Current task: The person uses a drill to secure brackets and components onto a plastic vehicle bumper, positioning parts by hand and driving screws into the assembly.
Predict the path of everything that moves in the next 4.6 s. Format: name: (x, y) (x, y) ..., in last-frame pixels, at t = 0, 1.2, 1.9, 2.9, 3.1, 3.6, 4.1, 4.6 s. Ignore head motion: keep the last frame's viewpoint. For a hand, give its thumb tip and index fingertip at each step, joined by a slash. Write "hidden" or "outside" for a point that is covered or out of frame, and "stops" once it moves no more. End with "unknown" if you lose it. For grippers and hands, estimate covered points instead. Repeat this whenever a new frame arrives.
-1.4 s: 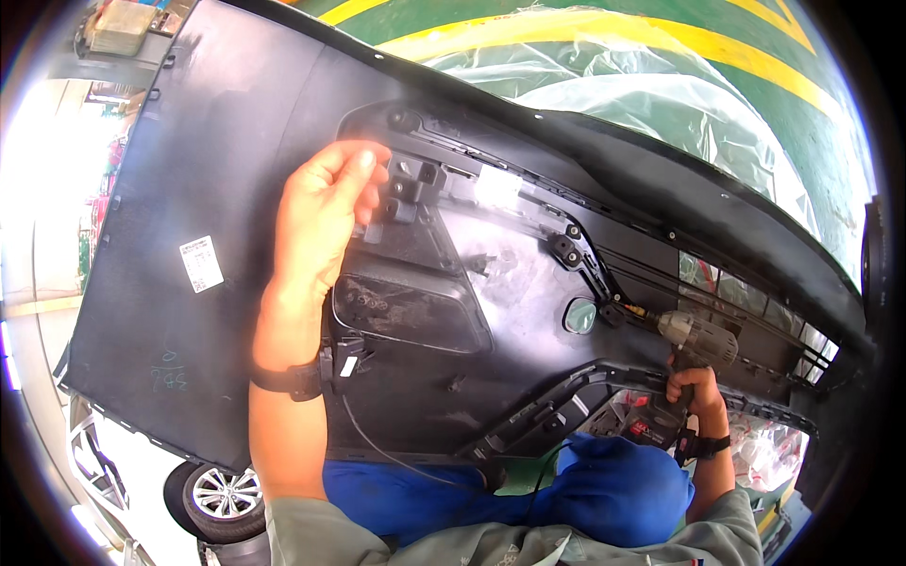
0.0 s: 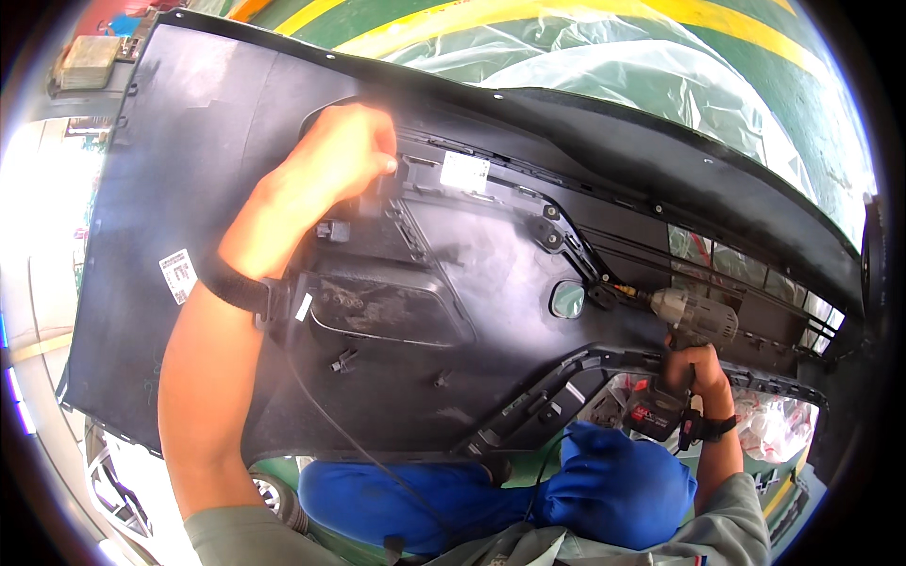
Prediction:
cordless drill: (691, 328) (688, 331) (688, 330) (696, 324) (695, 319) (694, 320) (699, 333) (425, 106)
left hand: (387, 160)/(379, 154) (380, 159)/(364, 156) (381, 152)/(363, 155) (412, 151)/(386, 143) (389, 157)/(385, 153) (395, 158)/(392, 154) (401, 166)/(388, 165) (528, 421)/(524, 417)
right hand: (679, 355)/(671, 342) (677, 359)/(668, 343) (678, 358)/(670, 342) (683, 348)/(674, 335) (681, 348)/(675, 332) (680, 349)/(674, 332) (681, 373)/(675, 342) (435, 217)/(481, 191)

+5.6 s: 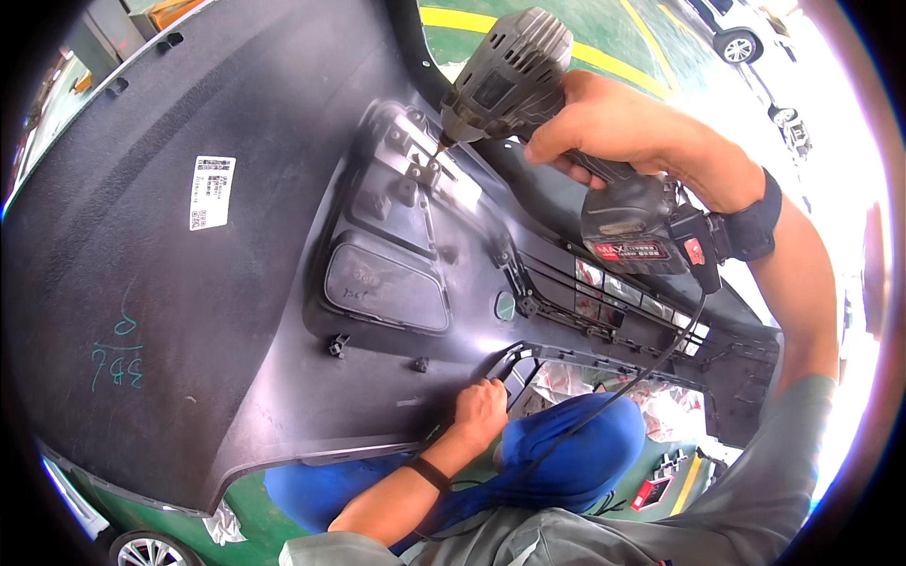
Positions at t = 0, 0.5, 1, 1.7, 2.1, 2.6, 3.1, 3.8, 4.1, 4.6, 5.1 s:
cordless drill: (529, 105) (537, 109) (534, 110) (533, 104) (535, 107) (533, 109) (491, 70) (463, 82) (472, 80) (665, 245) (650, 335)
right hand: (543, 156)/(539, 149) (552, 162)/(546, 153) (553, 161)/(573, 171) (550, 161)/(561, 161) (561, 162)/(580, 174) (558, 165)/(578, 176) (567, 126)/(582, 119) (534, 116)/(537, 116) (535, 128)/(540, 128) (650, 276)/(637, 257) (640, 359)/(633, 336)

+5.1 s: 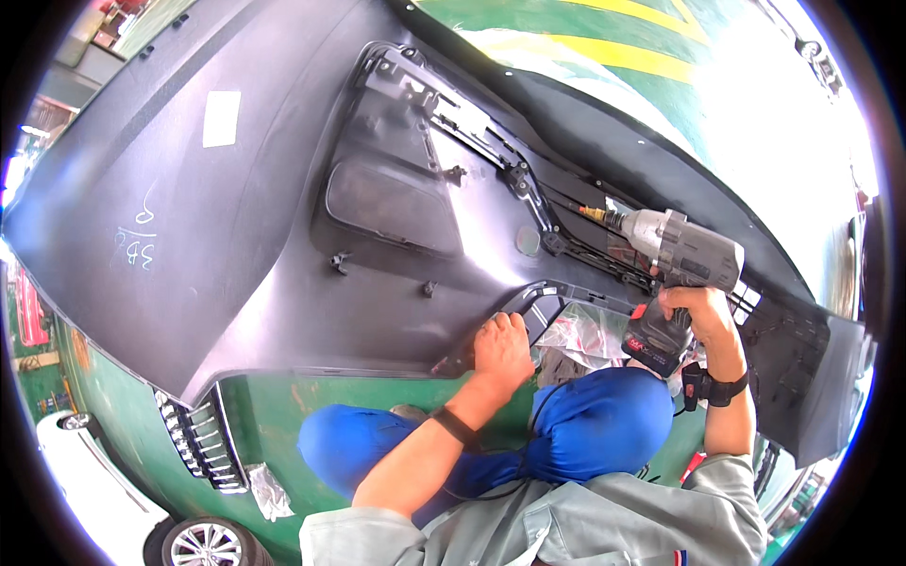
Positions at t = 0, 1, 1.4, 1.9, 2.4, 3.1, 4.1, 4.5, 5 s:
cordless drill: (679, 265) (477, 14) (466, 12) (465, 14) (449, 15) (377, 28) (395, 23) (414, 14) (461, 8)
left hand: (516, 348)/(510, 329) (533, 358)/(520, 333) stops
right hand: (668, 291)/(660, 266) (492, 50)/(496, 46) (483, 50)/(487, 44) (481, 49)/(486, 48) (478, 45)/(494, 41) outside (461, 3)/(467, 6) (478, 12)/(485, 23) (509, 36)/(514, 31)

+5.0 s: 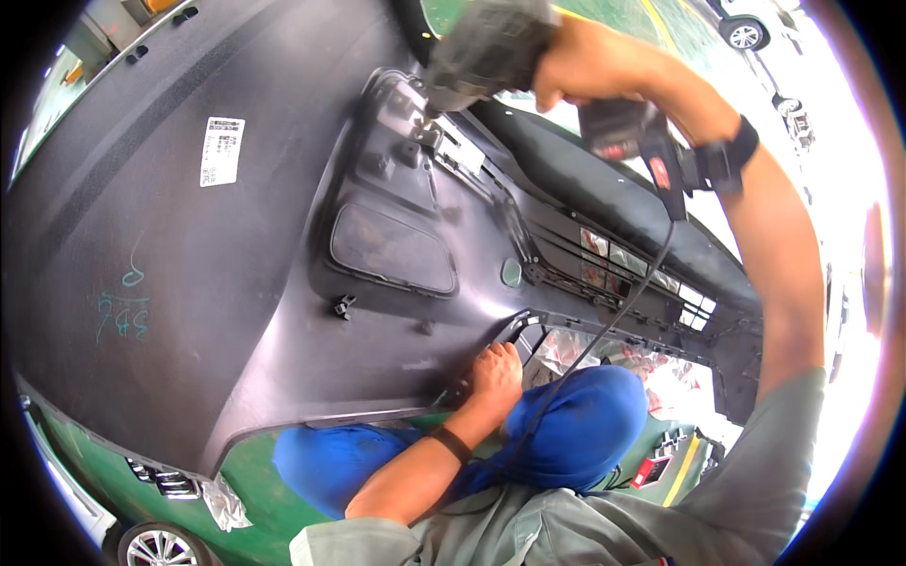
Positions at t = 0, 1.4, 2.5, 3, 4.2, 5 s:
cordless drill: (507, 59) (609, 371) (525, 382) (580, 385) (758, 358) (771, 400)
left hand: (514, 376)/(504, 355) (507, 373)/(498, 354) (536, 356)/(532, 354) (573, 344)/(571, 340) (561, 325)/(561, 319) (590, 377)/(598, 358)
right hand: (552, 101)/(553, 93) (605, 400)/(600, 383) (536, 406)/(538, 401) (584, 415)/(583, 389) (737, 361)/(736, 363) (816, 392)/(812, 389)

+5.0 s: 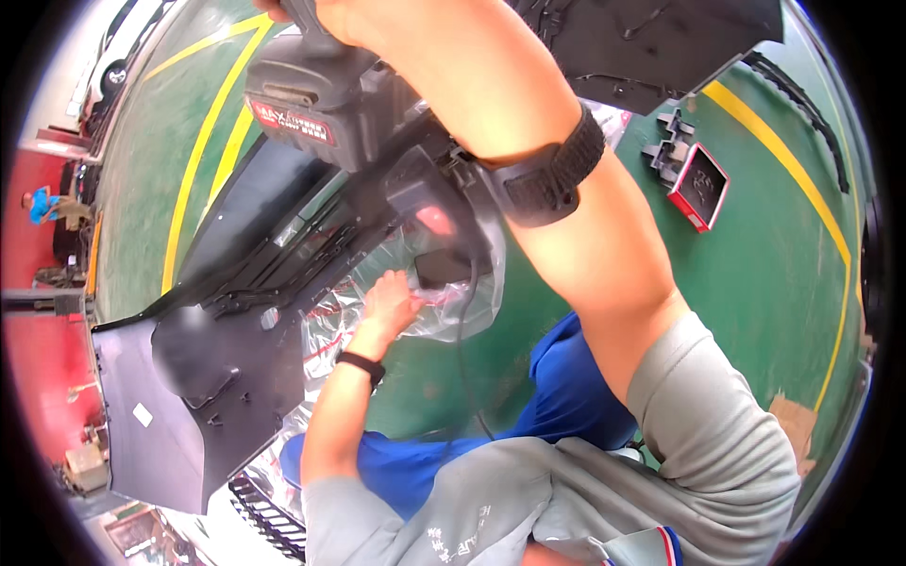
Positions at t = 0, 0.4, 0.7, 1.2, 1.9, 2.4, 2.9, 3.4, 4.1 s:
cordless drill: (314, 85) outside outside (584, 3) outside outside outside (717, 6) (763, 141)
left hand: (411, 297)/(394, 277) (443, 277)/(437, 253) (445, 281)/(444, 258) (475, 263)/(471, 225) (578, 217)/(575, 213) (580, 196)/(583, 187) (571, 204)/(573, 202) (551, 161)/(545, 166) (470, 61)/(470, 71)
right hand: outside outside outside outside outside outside outside outside (762, 132)/(757, 123)

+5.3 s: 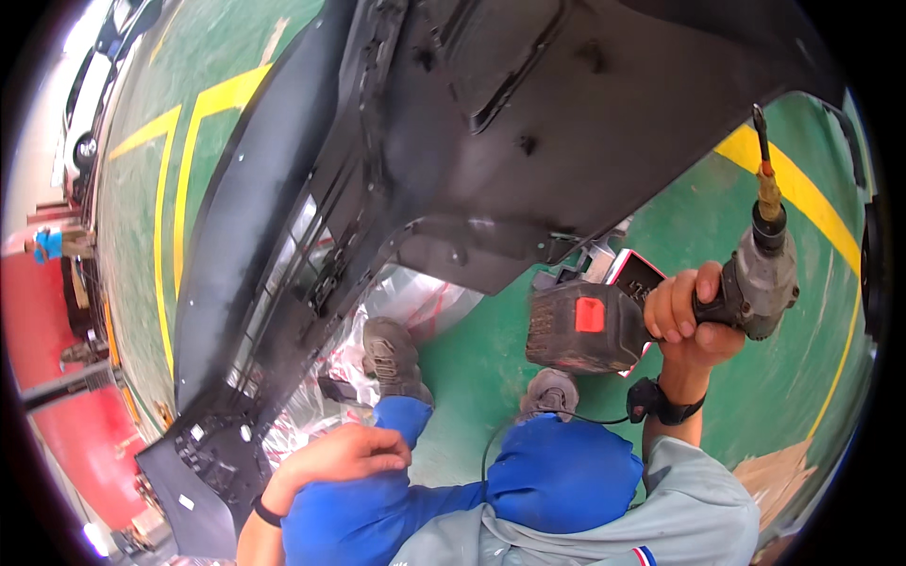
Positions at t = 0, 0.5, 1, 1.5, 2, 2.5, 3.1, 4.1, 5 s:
cordless drill: (729, 290) (809, 376) hidden (776, 317) (782, 288) (795, 288) (806, 286) hidden (795, 286)
left hand: (402, 466)/(403, 463) (333, 9)/(341, 19) outside (370, 40)/(371, 38) (393, 44)/(394, 43) (447, 59)/(449, 60) (480, 0)/outside outside (486, 5)/outside
right hand: (706, 343)/(704, 290) (788, 398)/(800, 345) unknown

